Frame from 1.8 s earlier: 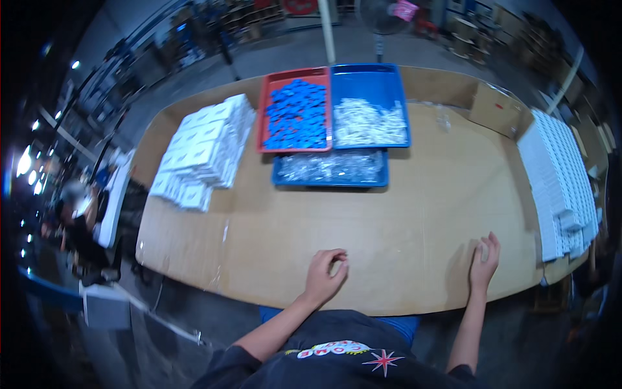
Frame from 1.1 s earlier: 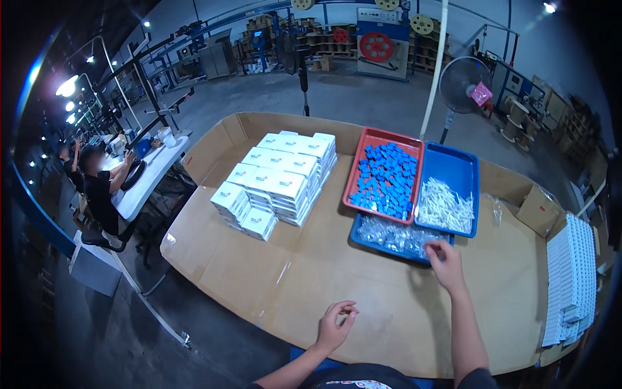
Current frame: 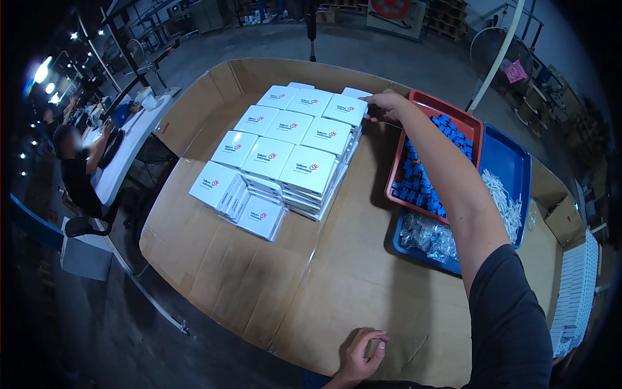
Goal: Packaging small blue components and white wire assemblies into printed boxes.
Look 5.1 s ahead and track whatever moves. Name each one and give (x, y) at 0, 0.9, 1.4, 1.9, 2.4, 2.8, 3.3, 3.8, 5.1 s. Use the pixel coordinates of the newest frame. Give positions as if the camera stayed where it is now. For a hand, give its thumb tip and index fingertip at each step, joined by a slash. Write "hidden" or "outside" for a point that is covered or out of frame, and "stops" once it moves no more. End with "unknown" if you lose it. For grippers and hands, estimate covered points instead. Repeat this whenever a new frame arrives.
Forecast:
white plastic box base: (355, 96) (474, 171) (452, 348) (459, 382) (453, 377) (445, 368) (443, 367) (442, 369) (433, 368)
white printed box lid: (355, 93) (473, 157) (456, 347) (464, 379) (457, 377) (448, 370) (447, 367) (446, 369) (437, 368)
left hand: (382, 341)/(382, 333) (379, 327)/(379, 320) (419, 336)/(429, 304) (459, 378)/(460, 345) (450, 374)/(453, 353) (443, 362)/(445, 353) (439, 362)/(436, 338) (437, 363)/(440, 350) (438, 370)/(439, 338)
right hand: (359, 100)/(361, 105) (478, 190)/(498, 176) (466, 341)/(472, 322) outside/(479, 358) outside/(466, 359) (438, 386)/(456, 352) outside/(456, 356) outside/(454, 357) (424, 380)/(440, 359)

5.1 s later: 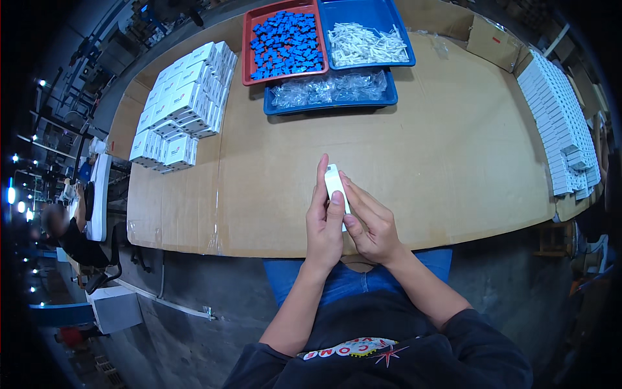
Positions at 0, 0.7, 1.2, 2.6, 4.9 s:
white plastic box base: (335, 193) (338, 196) (333, 190) (327, 213) (345, 191)
white printed box lid: (342, 193) (345, 194) (341, 190) (339, 209) (354, 188)
left hand: (338, 190)/(324, 158) (340, 196)/(331, 166) (343, 200)/(311, 156) (313, 228)/(324, 179) (349, 200)/(329, 170)
right hand: (343, 217)/(344, 182) (351, 212)/(347, 178) (364, 187)/(353, 172) (338, 219)/(336, 188) (382, 184)/(349, 166)

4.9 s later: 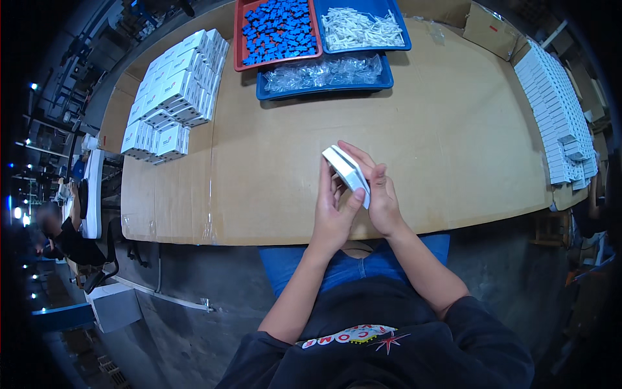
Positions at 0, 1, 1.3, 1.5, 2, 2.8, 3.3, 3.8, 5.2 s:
white plastic box base: (343, 173) (326, 176) (327, 181) (323, 181) (338, 180) (318, 187) (322, 195) (332, 197) (335, 183)
white printed box lid: (353, 170) (335, 174) (336, 179) (333, 177) (346, 176) (327, 187) (330, 191) (343, 197) (344, 180)
left hand: (348, 182)/(327, 152) (331, 177)/(335, 164) (331, 184)/(339, 171) (327, 184)/(328, 162) (352, 213)/(314, 146) (295, 193)/(309, 153) (302, 189)/(315, 157) (322, 210)/(317, 156) (339, 204)/(321, 155)
right hand: (382, 166)/(348, 148) (347, 195)/(342, 171) (349, 199)/(344, 175) (350, 199)/(344, 173) (355, 180)/(342, 170) (328, 213)/(330, 179) (336, 210)/(335, 181) (356, 187)/(335, 184) (346, 189)/(338, 171)

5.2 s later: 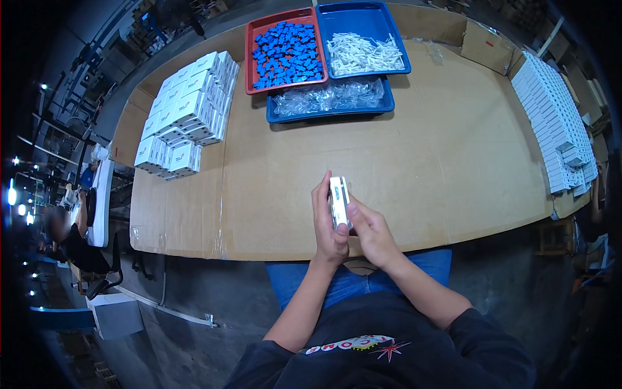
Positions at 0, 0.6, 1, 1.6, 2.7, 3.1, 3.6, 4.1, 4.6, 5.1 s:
white plastic box base: (337, 202) (347, 211) (344, 213) (328, 196) (326, 197) (341, 198) (332, 203) (333, 201) (322, 195) (318, 195)
white printed box lid: (346, 199) (358, 210) (358, 211) (338, 194) (335, 194) (348, 193) (342, 198) (350, 184) (372, 179) (368, 195)
left hand: (341, 221)/(325, 177) (330, 194)/(359, 194) (330, 199)/(358, 197) (330, 191)/(327, 177) (331, 197)/(324, 176) (352, 217)/(323, 171) (341, 206)/(320, 176) (330, 202)/(312, 170) (322, 212)/(313, 187) (331, 231)/(332, 211)
right hand: (348, 208)/(340, 191) (344, 239)/(347, 183) (346, 243)/(351, 185) (346, 219)/(340, 188) (353, 211)/(343, 190) (351, 207)/(347, 187) (349, 221)/(349, 199) (368, 191)/(362, 183) (378, 192)/(379, 178) (372, 219)/(373, 202)

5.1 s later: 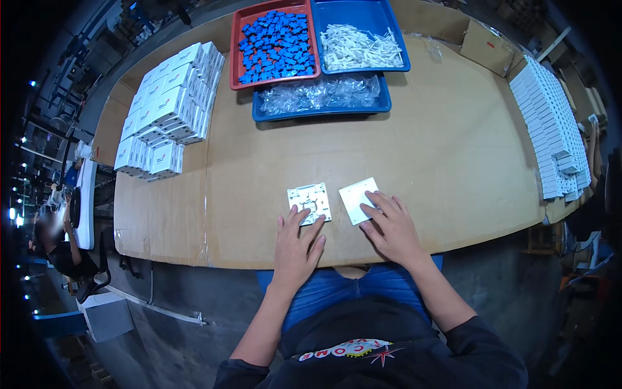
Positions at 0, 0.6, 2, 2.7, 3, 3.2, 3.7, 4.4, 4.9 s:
white plastic box base: (309, 203) (308, 190) stops
white printed box lid: (361, 200) (359, 183) stops
small clear plastic bag: hidden hidden (329, 170) (324, 195) (332, 198) (336, 202) (333, 200) (336, 210) (338, 206)
left hand: (322, 238)/(323, 217) (327, 225)/(320, 207) (321, 171)/(330, 163) (321, 185)/(319, 186) (329, 196)/(332, 186) (336, 199)/(343, 185) (333, 190)/(342, 185) (327, 193)/(345, 197) (327, 191)/(345, 194)
right hand: (365, 225)/(366, 207) (349, 133)/(353, 120) (343, 161)/(338, 154) (345, 179)/(339, 162) (343, 202)/(337, 193) (346, 206)/(345, 201) (342, 204)/(341, 194) (333, 188)/(325, 200) (328, 189)/(327, 199)

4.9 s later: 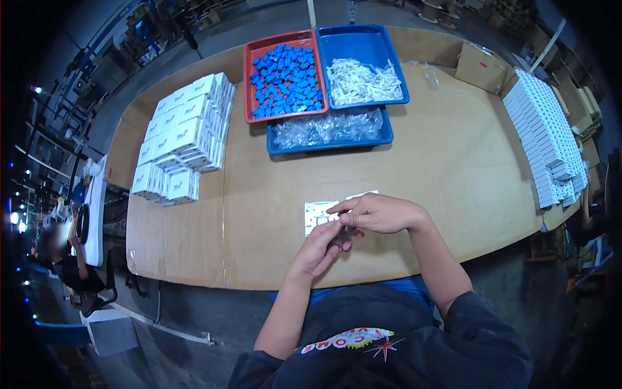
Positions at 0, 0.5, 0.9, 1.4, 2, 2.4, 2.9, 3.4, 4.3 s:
small clear plastic bag: (348, 231) (341, 245) (348, 250) (349, 250) (345, 252) (341, 246) (337, 232) stops
small metal screws: hidden hidden hidden hidden hidden (367, 79) (363, 191) (343, 227) (336, 241)
left hand: (338, 218)/(354, 220) (334, 232)/(354, 231) (343, 237)/(362, 238) (345, 238)/(363, 240) (340, 240)/(358, 240) (333, 233)/(353, 235) (325, 220)/(347, 220) stops
right hand: (340, 217)/(338, 225) (375, 78)/(371, 75) (354, 60)/(348, 60) (350, 61)/(347, 61) (353, 65)/(353, 64) (374, 78)/(368, 77) (368, 188)/(362, 181) (349, 219)/(343, 220) (338, 211)/(332, 223)

